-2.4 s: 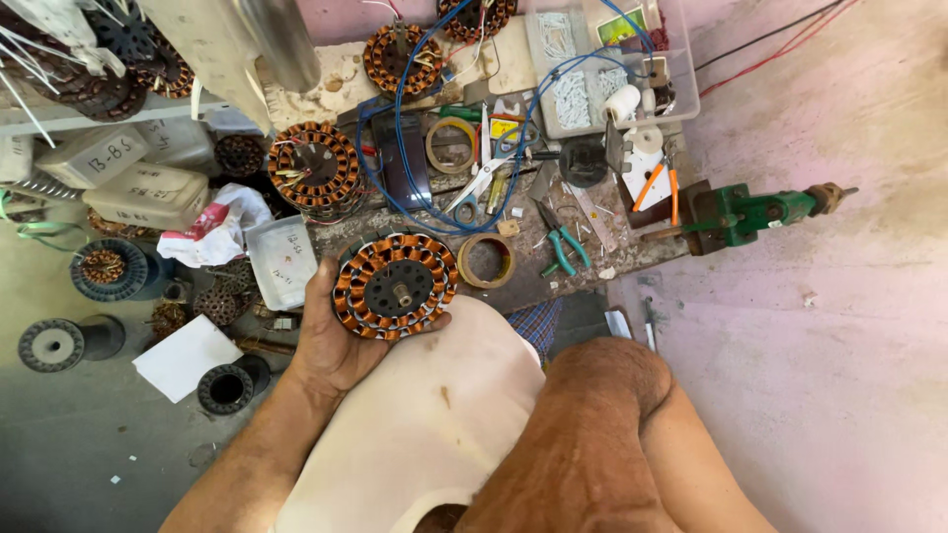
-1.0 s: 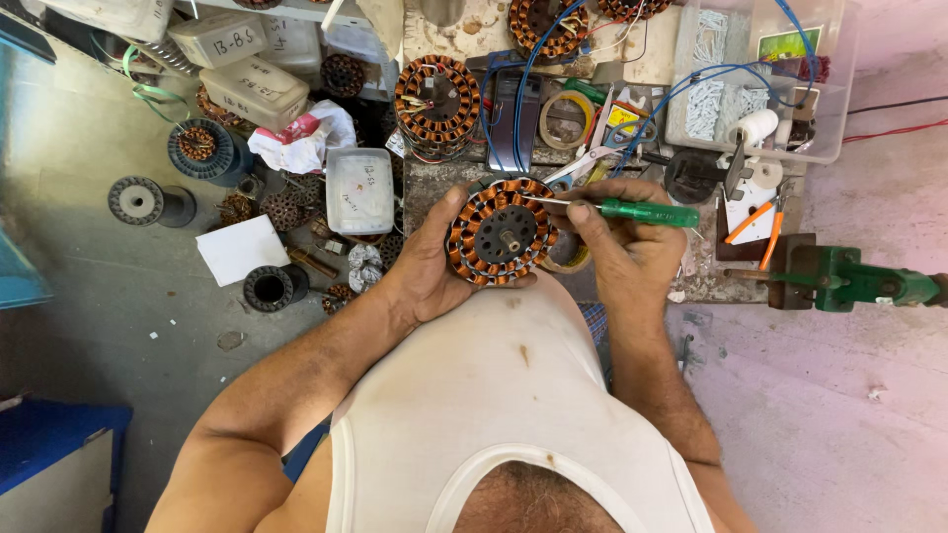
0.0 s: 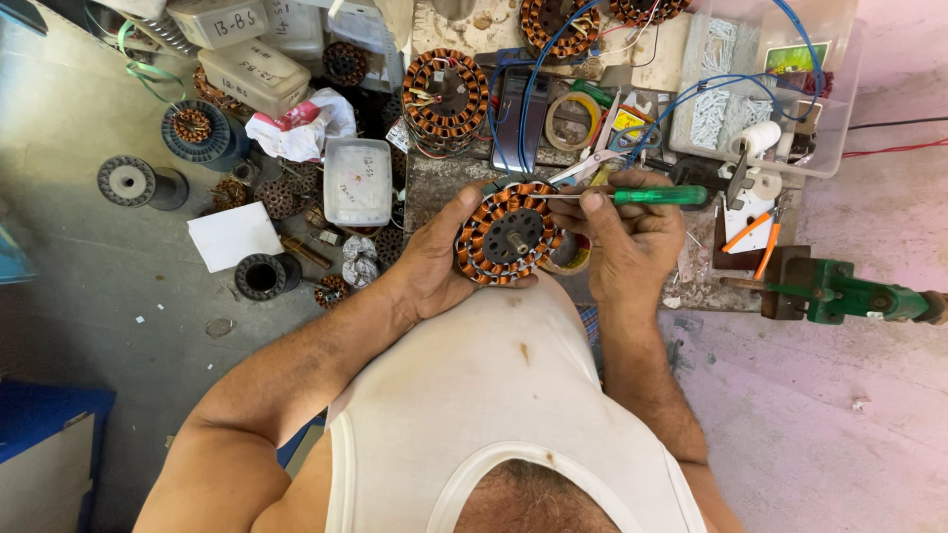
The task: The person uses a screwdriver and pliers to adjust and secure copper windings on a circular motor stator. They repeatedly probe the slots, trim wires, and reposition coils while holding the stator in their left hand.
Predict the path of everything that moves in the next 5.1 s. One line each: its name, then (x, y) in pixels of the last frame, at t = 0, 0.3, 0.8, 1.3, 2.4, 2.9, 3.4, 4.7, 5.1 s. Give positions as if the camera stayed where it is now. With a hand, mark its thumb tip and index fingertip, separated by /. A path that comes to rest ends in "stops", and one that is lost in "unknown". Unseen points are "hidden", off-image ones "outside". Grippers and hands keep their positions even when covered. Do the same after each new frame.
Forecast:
left hand: (467, 185)/(519, 188) (464, 180)/(524, 192) (465, 181)/(531, 198) (465, 184)/(533, 202) (468, 185)/(525, 194) (466, 181)/(532, 201) (467, 180)/(535, 205) stops

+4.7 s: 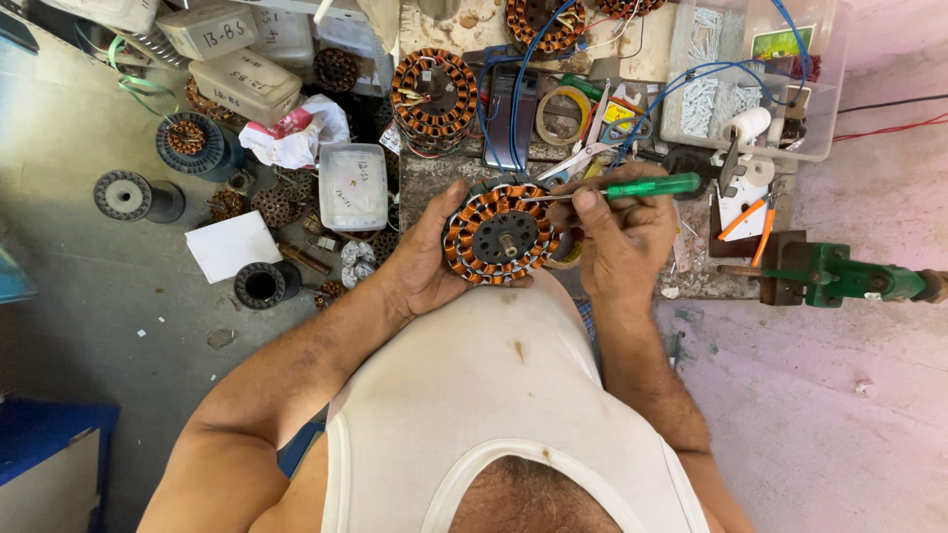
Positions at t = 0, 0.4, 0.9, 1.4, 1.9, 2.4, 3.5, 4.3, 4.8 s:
green-handled screwdriver: (618, 191) (618, 196) (618, 195) (612, 186) (611, 181) (618, 191) (612, 211) (630, 237) (596, 239)
right hand: (584, 193)/(613, 176) (580, 195)/(613, 182) (582, 192)/(615, 181) (578, 191)/(607, 173) (581, 188)/(606, 166) (581, 192)/(611, 178) (576, 207)/(608, 198) (581, 225)/(606, 217) (547, 227)/(561, 223)

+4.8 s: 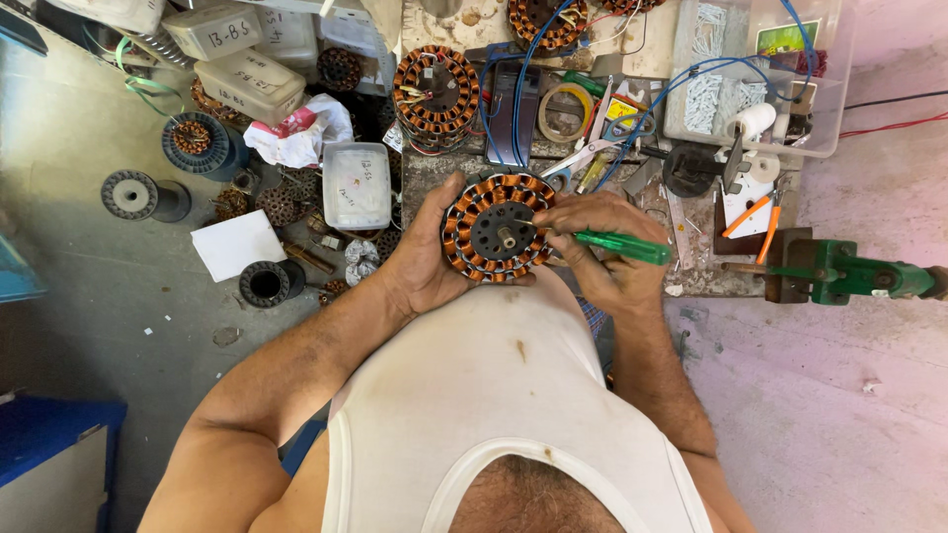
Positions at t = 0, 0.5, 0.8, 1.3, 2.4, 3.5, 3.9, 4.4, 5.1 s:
copper-wound motor stator: (501, 228) (504, 227) (500, 229) (505, 233) (505, 237) (500, 231) (499, 232) (501, 236) (500, 250)
green-handled screwdriver: (597, 238) (610, 227) (644, 216) (618, 204) (611, 225) (599, 235) (599, 241) (593, 250) (652, 221)
left hand: (452, 171)/(528, 193) (454, 173)/(511, 179) (455, 177)/(510, 184) (461, 183)/(503, 177) (466, 193)/(502, 191) (444, 190)/(489, 177) (449, 194)/(494, 180) (455, 204)/(492, 191) (510, 320)/(515, 214)
right hand: (548, 227)/(562, 223) (579, 216)/(570, 196) (588, 206)/(582, 184) (560, 207)/(600, 181) (551, 219)/(588, 205) (544, 221)/(586, 212) (545, 218)/(584, 217) (536, 227)/(571, 225) (616, 241)/(646, 207)

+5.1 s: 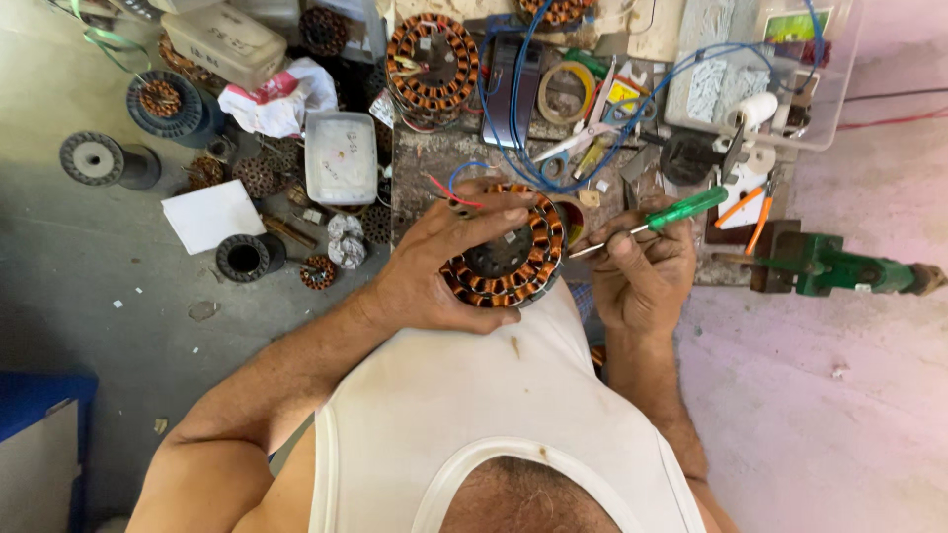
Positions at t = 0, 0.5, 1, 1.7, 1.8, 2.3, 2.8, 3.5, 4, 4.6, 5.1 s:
copper-wound motor stator: (502, 247) (506, 247) (504, 249) (502, 250) (503, 251) (502, 252) (502, 251) (514, 259) (518, 259) (530, 230) (562, 231)
green-handled screwdriver: (655, 222) (651, 283) (620, 327) (609, 348) (606, 345) (613, 321) (612, 297) (641, 289) (639, 271) (645, 288) (655, 218)
left hand: (508, 318)/(521, 211) (506, 315)/(539, 241) (508, 319)/(537, 229) (508, 316)/(531, 218) (507, 317)/(531, 218) (506, 318)/(537, 227) (507, 318)/(539, 234) (514, 328)/(534, 293) (518, 332)/(522, 305) (549, 290)/(546, 274) (505, 293)/(509, 240)
right hand: (618, 241)/(648, 207) (595, 287)/(637, 268) (562, 314)/(586, 301) (548, 306)/(571, 317) (548, 305)/(570, 314) (555, 297)/(572, 304) (564, 292)/(576, 286) (588, 298)/(626, 273) (588, 291)/(623, 258) (609, 268)/(612, 239) (615, 225)/(604, 185)

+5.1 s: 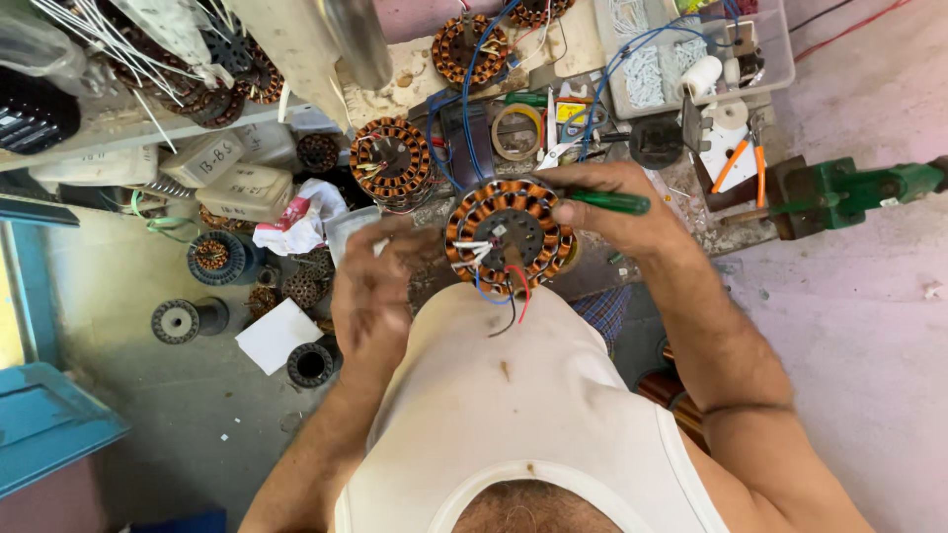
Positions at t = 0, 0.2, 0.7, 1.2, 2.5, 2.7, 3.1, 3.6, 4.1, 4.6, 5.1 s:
copper-wound motor stator: (510, 235) (489, 271) (491, 256) (490, 240) stops
green-handled screwdriver: (592, 197) (552, 206) (620, 214) (585, 206) (589, 240) (593, 235) (586, 242) (589, 234) (578, 237) (575, 238) (549, 274)
left hand: (432, 312)/(430, 264) (439, 227)/(469, 210) (486, 250)/(489, 225) (487, 230)/(486, 206) (491, 243)/(491, 214) (493, 244)/(493, 215) (491, 243)/(491, 215) (488, 242)/(489, 217) stops
right hand: (553, 216)/(538, 181) (521, 233)/(501, 209) (594, 218)/(581, 185) (542, 211)/(558, 197) (541, 227)/(561, 230) (545, 229)/(572, 225) (540, 234)/(556, 235) (542, 225)/(565, 223) (534, 228)/(549, 226) (531, 227)/(548, 226) (496, 256)/(513, 244)

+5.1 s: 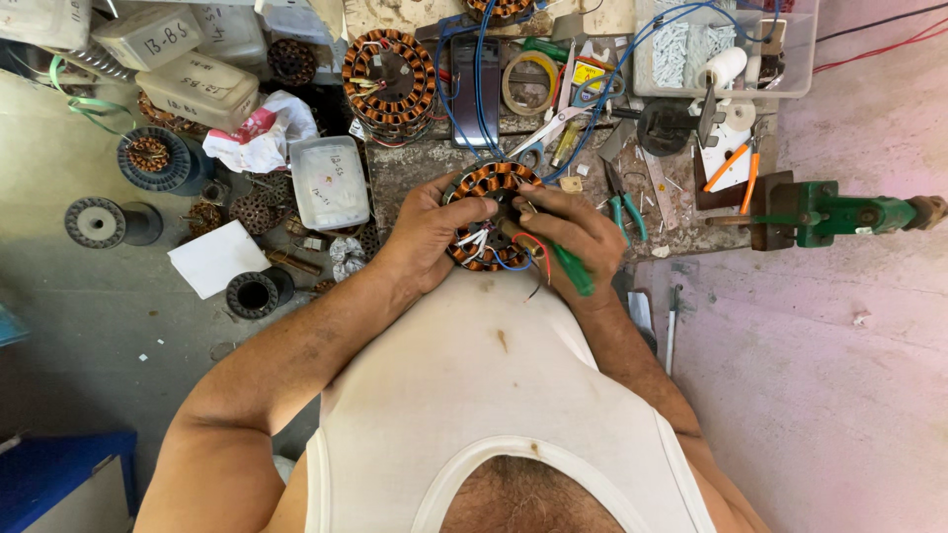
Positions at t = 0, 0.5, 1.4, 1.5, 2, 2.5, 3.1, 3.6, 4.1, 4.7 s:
green-handled screwdriver: (560, 253) (585, 245) (559, 256) (558, 256) (557, 256) (591, 218) (574, 227) (583, 226) (582, 230) (604, 213)
right hand: (505, 227)/(527, 216) (538, 202)/(547, 203) (505, 229)/(518, 210) (505, 228)/(518, 211) (510, 222)/(521, 209) (548, 202)/(567, 194) (532, 204)/(543, 207) (539, 206)/(552, 206) (537, 208)/(548, 211) (556, 199)/(578, 197)

